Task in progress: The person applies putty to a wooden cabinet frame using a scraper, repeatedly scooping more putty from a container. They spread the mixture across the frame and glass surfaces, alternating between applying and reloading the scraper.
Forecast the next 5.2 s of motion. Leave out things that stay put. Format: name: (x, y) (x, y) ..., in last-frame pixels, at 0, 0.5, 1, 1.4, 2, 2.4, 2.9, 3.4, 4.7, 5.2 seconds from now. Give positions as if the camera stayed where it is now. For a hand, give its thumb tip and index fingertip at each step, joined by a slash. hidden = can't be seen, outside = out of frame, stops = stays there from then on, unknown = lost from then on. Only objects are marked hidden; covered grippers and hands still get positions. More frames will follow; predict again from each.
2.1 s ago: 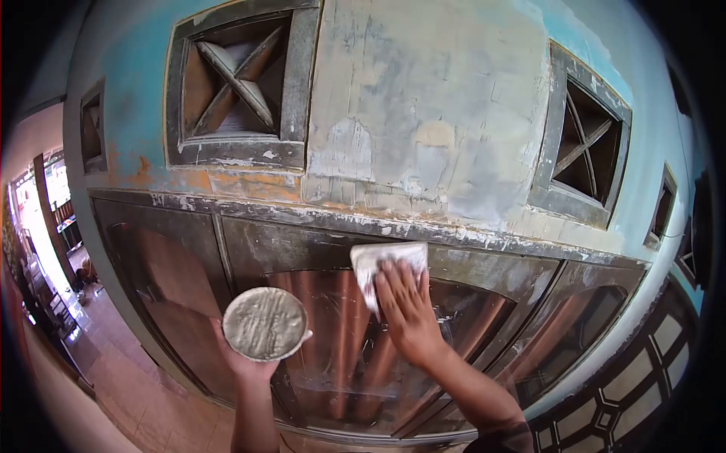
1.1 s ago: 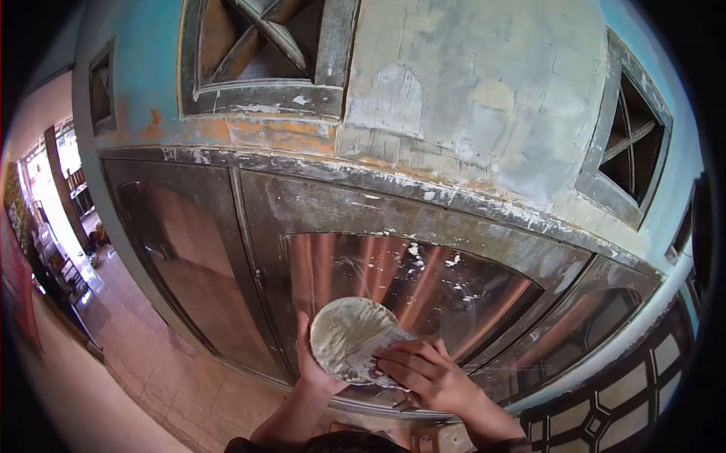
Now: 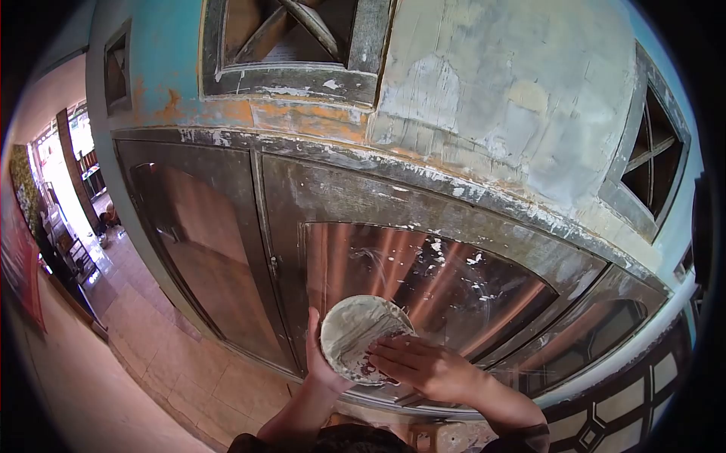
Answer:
round putty container: (365, 340) (360, 335) (354, 330) (352, 328) (355, 330) (350, 332) (340, 328) (340, 315) (330, 319) (331, 324)
red putty scraper: (379, 350) (373, 343) (369, 339) (370, 337) (416, 293) (447, 212) (427, 80) (431, 93) (421, 133) (436, 116)
right hand: (400, 376)/(377, 357) (397, 372)/(375, 352) (395, 366)/(369, 348) (394, 364)/(367, 346) (444, 300)/(432, 282) (443, 254)/(452, 203) (409, 133)/(400, 77) (404, 136)/(395, 93) (395, 178)/(387, 132) (408, 162)/(402, 110)

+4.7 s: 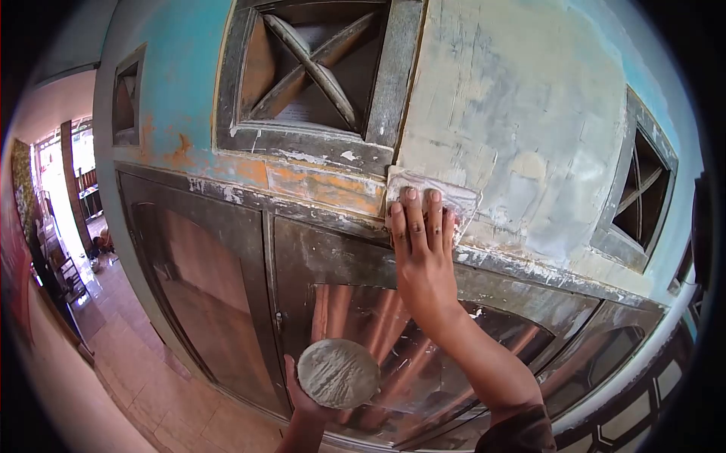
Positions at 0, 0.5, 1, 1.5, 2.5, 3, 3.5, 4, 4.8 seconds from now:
round putty container: (338, 374) (340, 378) (345, 380) (355, 382) (355, 386) (362, 385) (363, 388) stops
red putty scraper: (431, 205) (447, 191) (475, 175) (466, 174) (457, 192) (461, 197) (481, 205) (500, 209) (475, 323)
left hand: (283, 358)/(329, 345) (284, 361)/(329, 351) (290, 364)/(335, 353) (298, 365)/(347, 355) (299, 368)/(347, 357) (306, 367)/(357, 359) (306, 369)/(356, 361) (305, 369)/(353, 359) (313, 368)/(364, 361)
right hand: (405, 247)/(400, 204) (419, 234)/(417, 186) (450, 219)/(447, 167) (435, 223)/(435, 172) (429, 231)/(427, 182) (433, 232)/(433, 186) (455, 243)/(453, 194) (478, 249)/(473, 198) (472, 353)/(473, 324)

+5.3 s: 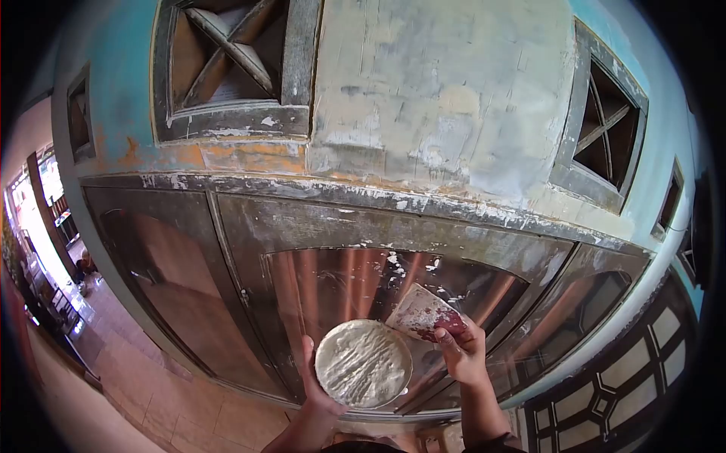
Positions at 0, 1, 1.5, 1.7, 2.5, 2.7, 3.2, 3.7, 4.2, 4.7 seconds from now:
round putty container: (363, 364) (371, 367) (371, 359) (371, 355) (408, 346) (418, 343) (427, 340) (435, 337) (432, 336) (390, 334)
red putty scraper: (425, 316) (437, 326) (433, 341) (444, 344) (431, 353) (440, 349) (456, 342) (466, 337) (480, 296) (447, 289)
left hand: (302, 343)/(349, 332) (316, 344)/(362, 336) (314, 336)/(359, 328) (315, 333)/(362, 324) unknown
right hand: (436, 332)/(434, 321) (449, 340)/(448, 330) (444, 352)/(438, 340) (454, 358)/(452, 345) (453, 376)/(431, 364) (463, 371)/(441, 359) (481, 363)/(460, 354) (489, 353)/(472, 344) (499, 290)/(488, 279) (476, 268)/(453, 257)

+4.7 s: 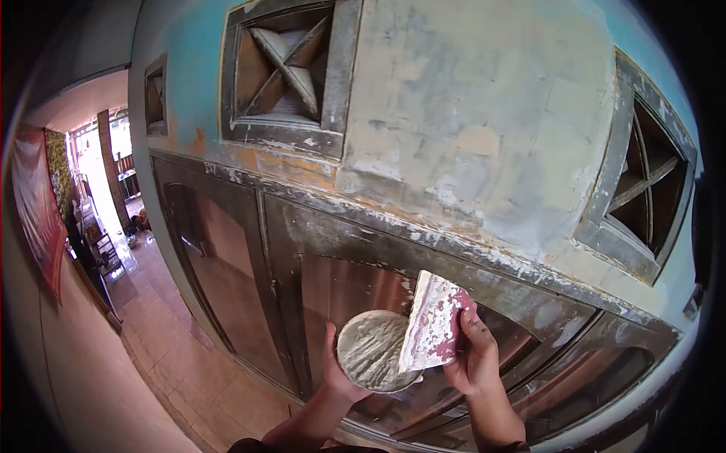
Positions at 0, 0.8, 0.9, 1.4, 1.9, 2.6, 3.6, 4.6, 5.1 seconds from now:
round putty container: (379, 351) (338, 342) (342, 342) (366, 352) (373, 355) (381, 362) (378, 348) stops
red putty scraper: (436, 324) (341, 352) (338, 359) (356, 369) (368, 376) (373, 386) (362, 362) stops
left hand: (328, 325)/(383, 318) (288, 316)/(339, 313) (295, 315)/(345, 314) (327, 319)/(374, 324) (329, 321)/(370, 323) (341, 318)/(349, 332) (351, 391)/(368, 378) (346, 380)/(361, 371) (342, 381)/(357, 375)
right hand: (469, 312)/(451, 295) (358, 382)/(334, 354) (349, 386)/(331, 365) (358, 400)/(353, 372) (480, 354)/(461, 343) (418, 356)/(396, 344) (416, 343)/(394, 326) (417, 348)/(396, 329) (416, 352)/(394, 334)

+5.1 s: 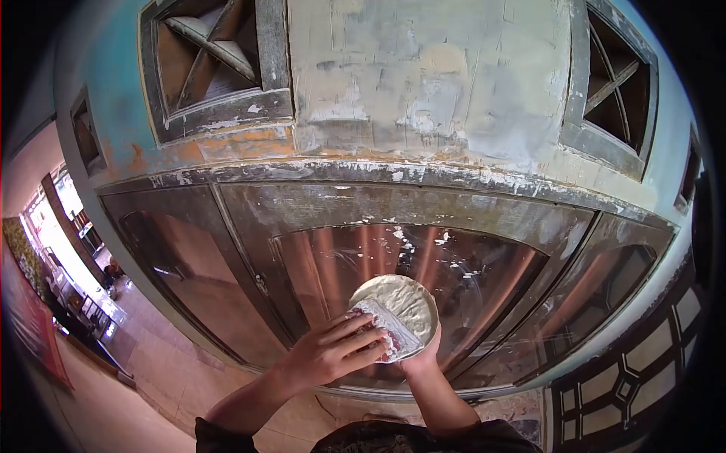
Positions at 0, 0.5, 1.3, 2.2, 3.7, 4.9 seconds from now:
round putty container: (392, 316) (395, 316) (395, 319) (394, 315) (388, 317) (405, 325)
red putty scraper: (383, 333) (385, 335) (309, 271) (220, 169) (227, 179) (257, 175)
left hand: (369, 359)/(382, 347) (367, 365)/(381, 351) (290, 286)/(284, 266) (230, 200)/(232, 178) (235, 209)/(237, 188) (268, 207)/(278, 177)
right hand: (430, 303)/(401, 290) (432, 302)/(405, 291) (429, 307)/(402, 293) (425, 302)/(398, 290) (421, 301)/(394, 290) (436, 313)/(411, 302)

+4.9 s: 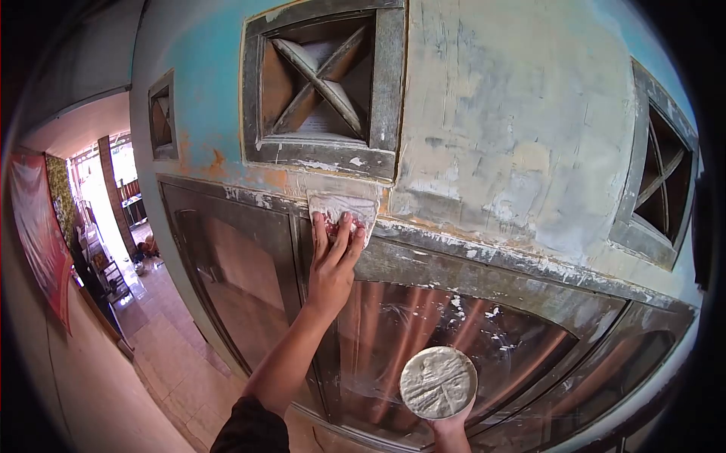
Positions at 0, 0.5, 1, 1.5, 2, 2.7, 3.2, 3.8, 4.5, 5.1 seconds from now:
red putty scraper: (343, 221) (349, 225) (364, 209) (332, 200) (334, 218) (351, 205) (344, 222) (332, 210) (306, 197) (294, 198)
left hand: (345, 252)/(363, 229) (353, 259)/(372, 237) (360, 245)/(388, 221) (333, 238)/(352, 213) (335, 254)/(353, 235) (350, 241)/(371, 221) (343, 255)/(365, 239) (334, 244)/(351, 224) (309, 224)/(326, 209) (296, 227)/(310, 210)

